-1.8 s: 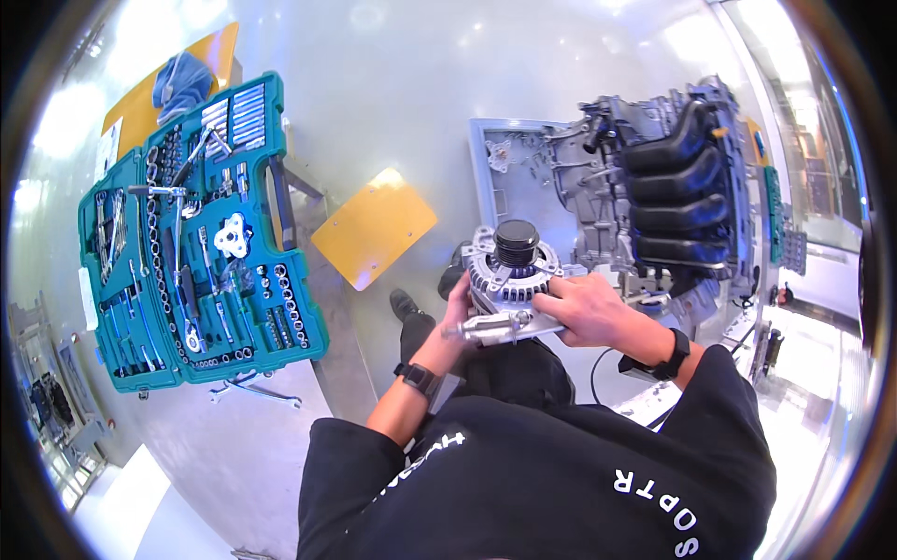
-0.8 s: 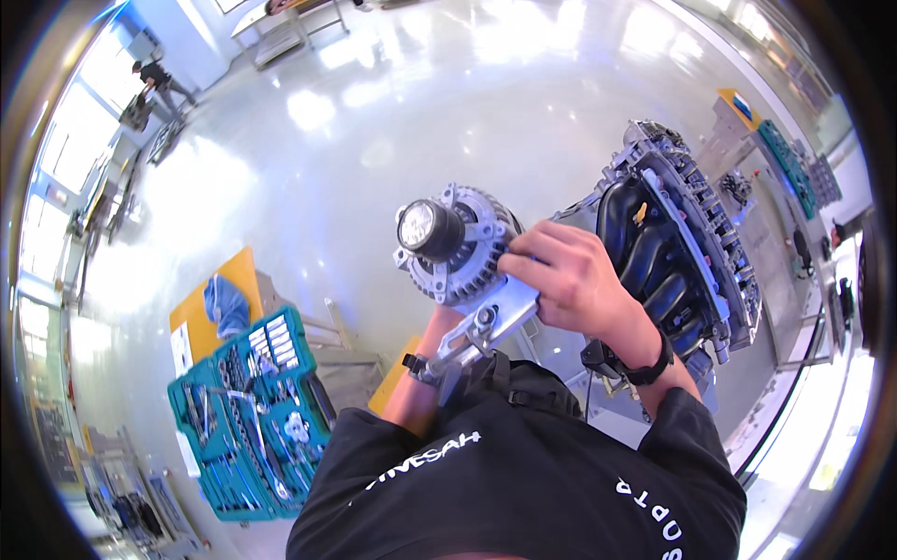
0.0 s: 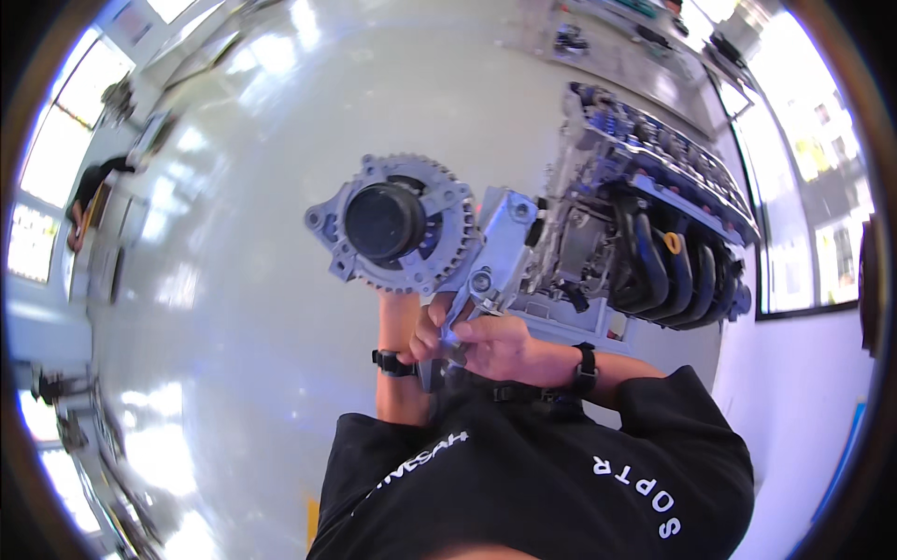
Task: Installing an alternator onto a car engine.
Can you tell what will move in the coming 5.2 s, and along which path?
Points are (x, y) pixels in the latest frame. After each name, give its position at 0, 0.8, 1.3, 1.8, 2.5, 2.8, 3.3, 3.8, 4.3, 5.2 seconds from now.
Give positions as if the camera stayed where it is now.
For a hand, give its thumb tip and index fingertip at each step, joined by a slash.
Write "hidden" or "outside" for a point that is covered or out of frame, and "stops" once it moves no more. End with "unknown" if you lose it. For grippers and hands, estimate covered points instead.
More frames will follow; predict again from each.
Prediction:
silver alternator with black pulley and bracket: (402, 228) (506, 282) (480, 381) (583, 328) (573, 305) (572, 314) (557, 331) (551, 329) (556, 339) (568, 325)
long steel mounting bolt: hidden (457, 320) (417, 365) (492, 307) (497, 285) (494, 293) (483, 335) hidden hidden hidden
left hand: (383, 264)/(408, 247) (480, 297)/(491, 315) (461, 358)/(439, 393) (532, 282)/(539, 314) (523, 266)/(544, 288) (521, 270)/(541, 294) (525, 313)/(526, 334) (517, 304)/(524, 322) (534, 311)/(543, 282) (547, 294)/(541, 286)
right hand: (465, 316)/(441, 316) (500, 310)/(504, 312) (481, 408)/(484, 411) (515, 387)/(524, 381) (510, 363)/(520, 358) (511, 368)/(516, 363) (514, 371)/(518, 368) (507, 390)/(513, 383) (503, 377)/(515, 367) (510, 374)/(518, 364)

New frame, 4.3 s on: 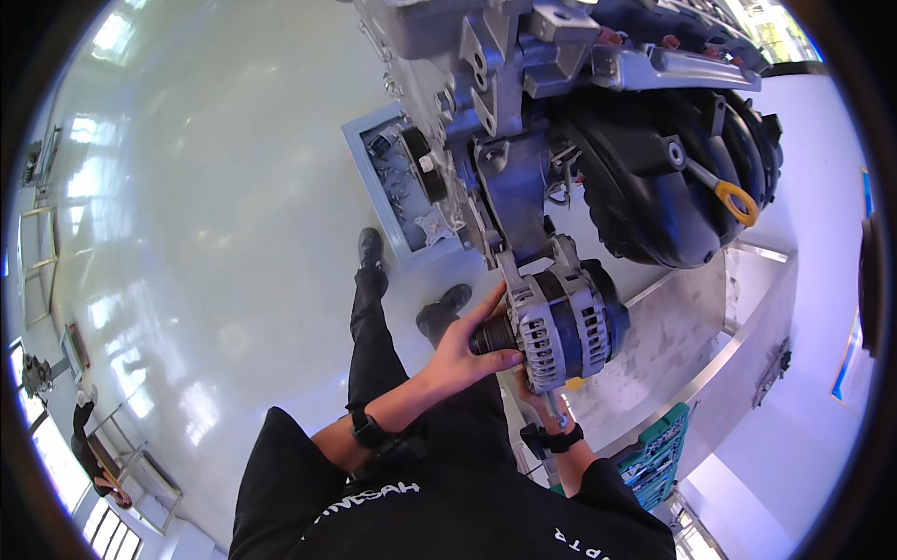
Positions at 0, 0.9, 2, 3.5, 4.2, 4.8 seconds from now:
silver alternator with black pulley and bracket: (559, 325) (566, 309) (562, 305) (521, 220) (558, 251) (558, 251)
long steel mounting bolt: hidden hidden hidden (442, 279) (432, 318) (478, 328)
left hand: (520, 352)/(501, 276) (528, 335)/(501, 283) (520, 315)/(501, 275) (476, 196)/(509, 265) (434, 311)/(448, 310) (407, 222)/(428, 220)
right hand: (520, 369)/(524, 351) (527, 375)/(529, 361) (526, 356)/(529, 343) (592, 236)/(557, 253) (423, 331)/(430, 313) (472, 346)/(474, 335)

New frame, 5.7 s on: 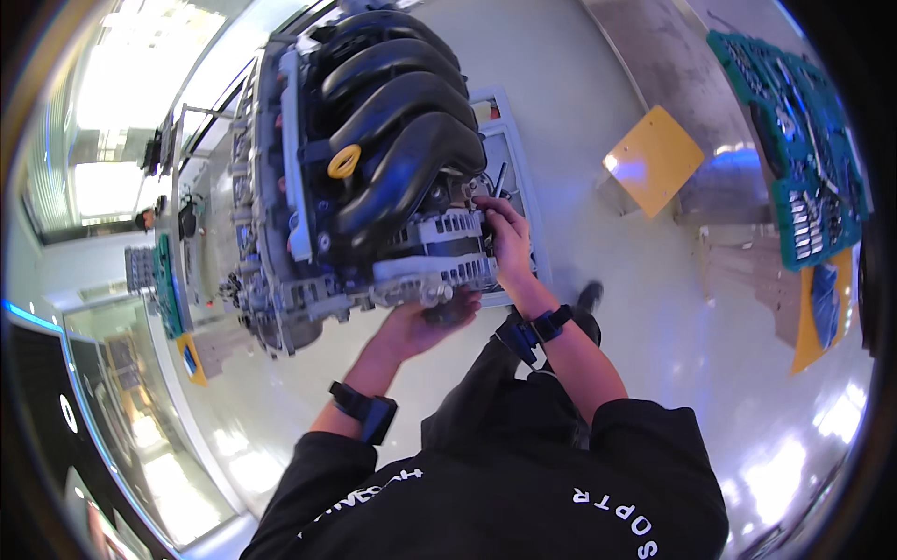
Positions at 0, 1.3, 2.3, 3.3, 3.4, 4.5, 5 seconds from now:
long steel mounting bolt: (498, 185) hidden (520, 185) (442, 266) (442, 268) (427, 259) (420, 265)
left hand: (427, 280)/(464, 284) (431, 310)/(447, 296) (429, 289)/(459, 286) (434, 276)/(467, 280) (435, 277)/(467, 280) (410, 299)/(442, 304) (418, 293)/(449, 296)
right hand: (490, 211)/(477, 200) (473, 217)/(463, 208) (478, 245)/(487, 206) (436, 273)/(459, 302) (434, 274)/(459, 302) (413, 290)/(446, 305) (416, 295)/(446, 308)

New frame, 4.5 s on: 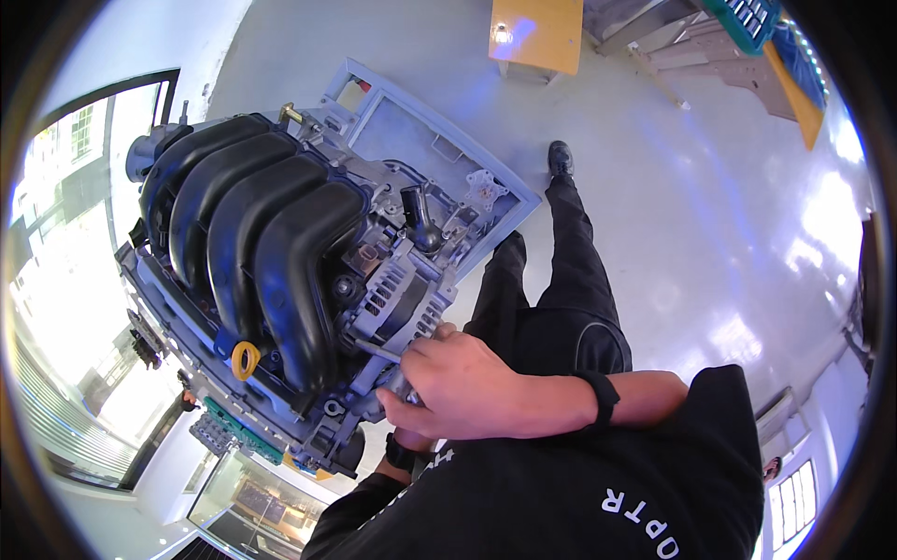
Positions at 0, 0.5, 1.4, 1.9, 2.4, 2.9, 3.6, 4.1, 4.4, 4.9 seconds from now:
silver alternator with black pulley and bracket: (397, 305) (391, 312) (395, 325) (429, 345) (413, 335) (401, 335) (397, 345) (403, 336) stops
long steel mounting bolt: (381, 353) (382, 357) (493, 261) (487, 276) hidden hidden hidden hidden hidden hidden
left hand: (407, 355)/(436, 337) (411, 338)/(439, 319) (399, 359)/(411, 310) (412, 371)/(437, 326) (436, 321)/(422, 376) (408, 313)/(392, 366) (407, 331)/(398, 379) (407, 320)/(398, 364) (402, 328)/(399, 372) (407, 322)/(404, 366)
right hand: (391, 390)/(428, 377) (398, 386)/(432, 372) (502, 262)/(492, 255) (493, 278)/(486, 271) (437, 290)/(419, 290) (435, 329)/(403, 334) (412, 344)/(385, 353) (423, 333)/(395, 337) (417, 341)/(390, 349) (429, 331)/(398, 332)

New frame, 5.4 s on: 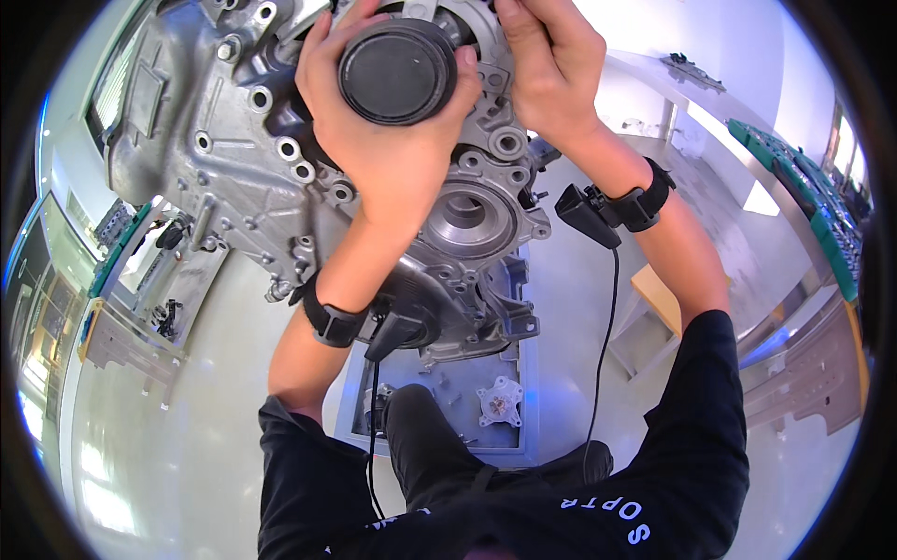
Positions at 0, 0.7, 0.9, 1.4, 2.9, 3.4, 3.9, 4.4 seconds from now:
silver alternator with black pulley and bracket: (413, 59) (465, 69) (464, 68) hidden (501, 50) (457, 73) (458, 72) (448, 80)
long steel mounting bolt: hidden hidden hidden (554, 198) (524, 143) (512, 162) (530, 154) (535, 181)
left hand: (462, 53)/(377, 8) (472, 55)/(401, 6) (486, 68)/(430, 15) unknown
right hand: outside outside (615, 62)/(599, 25) (571, 218)/(570, 193) (537, 183)/(535, 170) (515, 178)/(531, 152) (525, 166)/(562, 174) (530, 198)/(548, 219)

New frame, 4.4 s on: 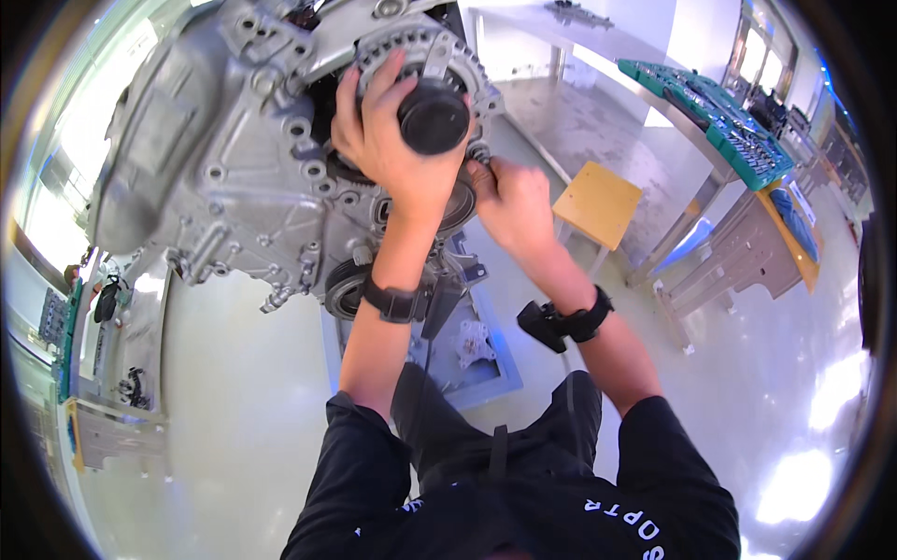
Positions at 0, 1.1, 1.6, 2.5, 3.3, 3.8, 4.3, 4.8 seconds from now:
silver alternator with black pulley and bracket: (421, 95) (419, 154) (439, 156) (426, 89) stops
left hand: (464, 97)/(417, 80) (439, 242)/(467, 255) (448, 250)/(466, 251) (508, 222)/(510, 222) (509, 220)/(511, 220) (528, 229)/(524, 225) (493, 192)/(488, 197) (502, 188)/(506, 195)
right hand: (478, 165)/(493, 177) (490, 159)/(478, 169) (451, 153)/(430, 163) unknown

